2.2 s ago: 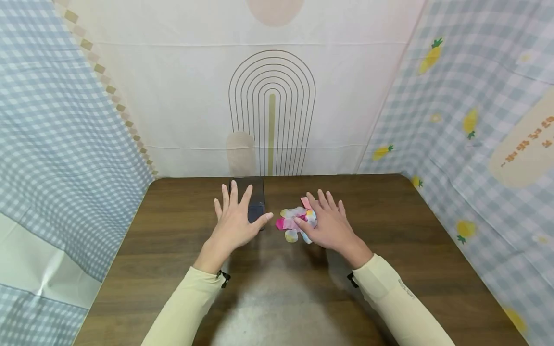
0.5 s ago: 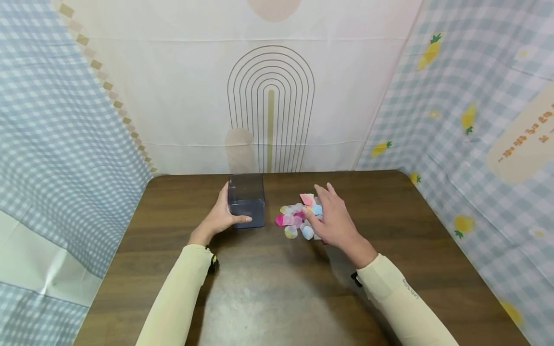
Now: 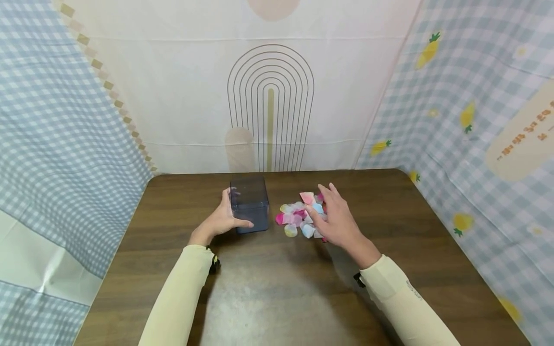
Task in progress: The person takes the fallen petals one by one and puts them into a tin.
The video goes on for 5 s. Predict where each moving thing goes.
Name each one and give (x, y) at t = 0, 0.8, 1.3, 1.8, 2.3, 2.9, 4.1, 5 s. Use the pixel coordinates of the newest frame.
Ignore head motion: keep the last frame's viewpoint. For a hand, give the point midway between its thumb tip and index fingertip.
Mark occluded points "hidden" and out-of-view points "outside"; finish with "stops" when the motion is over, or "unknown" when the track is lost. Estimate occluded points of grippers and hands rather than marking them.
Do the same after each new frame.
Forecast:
light blue petal: (308, 231) (308, 231) (306, 229) (306, 231) (307, 218) (280, 190) (257, 199) (252, 226)
right hand: (315, 198) (315, 206) (307, 227) (311, 232) (309, 221) (284, 192) (259, 198) (259, 203)

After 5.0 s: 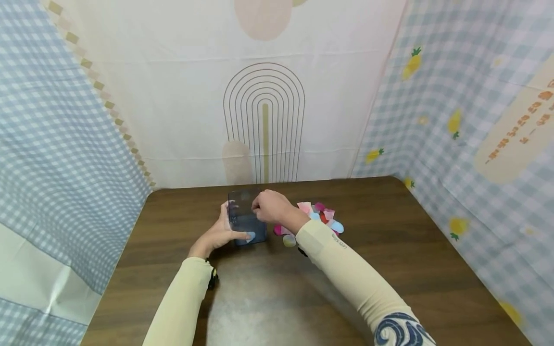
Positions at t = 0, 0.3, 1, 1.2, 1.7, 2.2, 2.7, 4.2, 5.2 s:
right hand: (257, 212) (254, 209) (262, 204) (271, 207) (300, 227) (311, 248) (311, 249) (288, 237) (289, 242)

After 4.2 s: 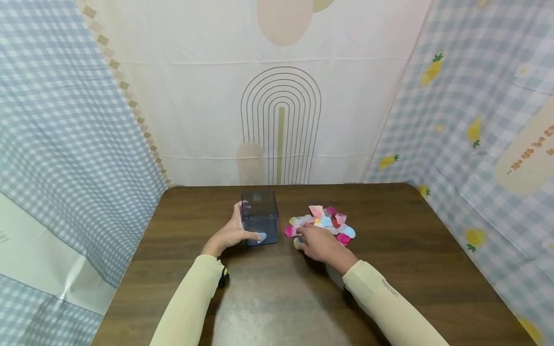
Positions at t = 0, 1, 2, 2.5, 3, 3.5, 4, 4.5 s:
yellow and white petal: (298, 244) (298, 244) (288, 220) (284, 206) (274, 204) (263, 211) (267, 220) (267, 220)
right hand: (300, 240) (300, 245) (290, 219) (286, 206) (277, 205) (267, 212) stops

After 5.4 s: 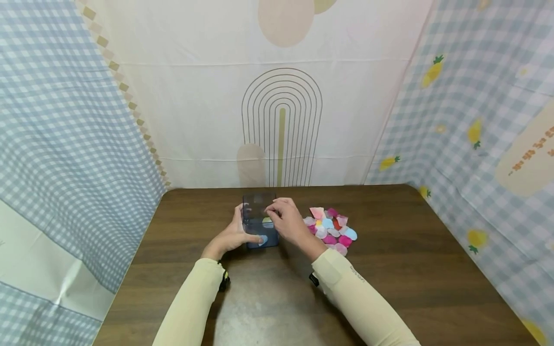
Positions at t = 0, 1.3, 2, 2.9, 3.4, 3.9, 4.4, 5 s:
magenta petal: (289, 234) (289, 234) (289, 234) (289, 235) (289, 234) (297, 228) (295, 212) (287, 202)
right hand: (268, 212) (308, 225) (301, 233) (293, 238) (294, 237) (300, 231) (300, 216) (292, 206)

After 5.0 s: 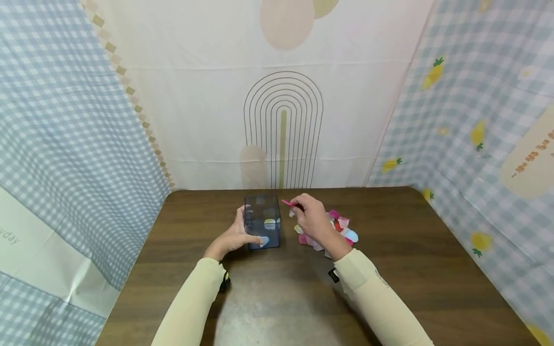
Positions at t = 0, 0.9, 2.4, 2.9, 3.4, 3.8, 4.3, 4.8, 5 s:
magenta petal: (287, 203) (260, 204) (263, 238) stops
right hand: (292, 207) (266, 207) (263, 213) (262, 213) (260, 213) (284, 208) (327, 233) stops

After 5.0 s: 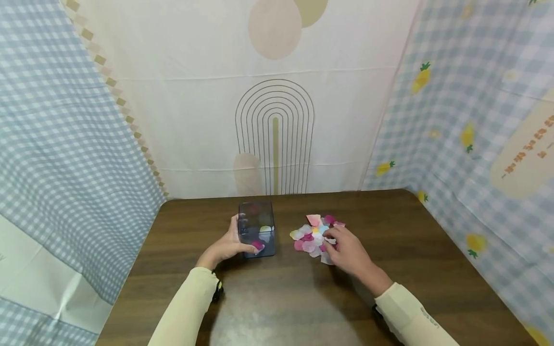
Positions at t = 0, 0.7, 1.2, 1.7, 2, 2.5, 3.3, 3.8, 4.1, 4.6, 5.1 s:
pale pink petal: (309, 246) (309, 246) (307, 244) (306, 242) (303, 234) (289, 212) (257, 220) (258, 227) (266, 248) stops
right hand: (324, 241) (312, 244) (309, 247) (309, 247) (306, 235) (293, 213) (262, 219) (260, 225) stops

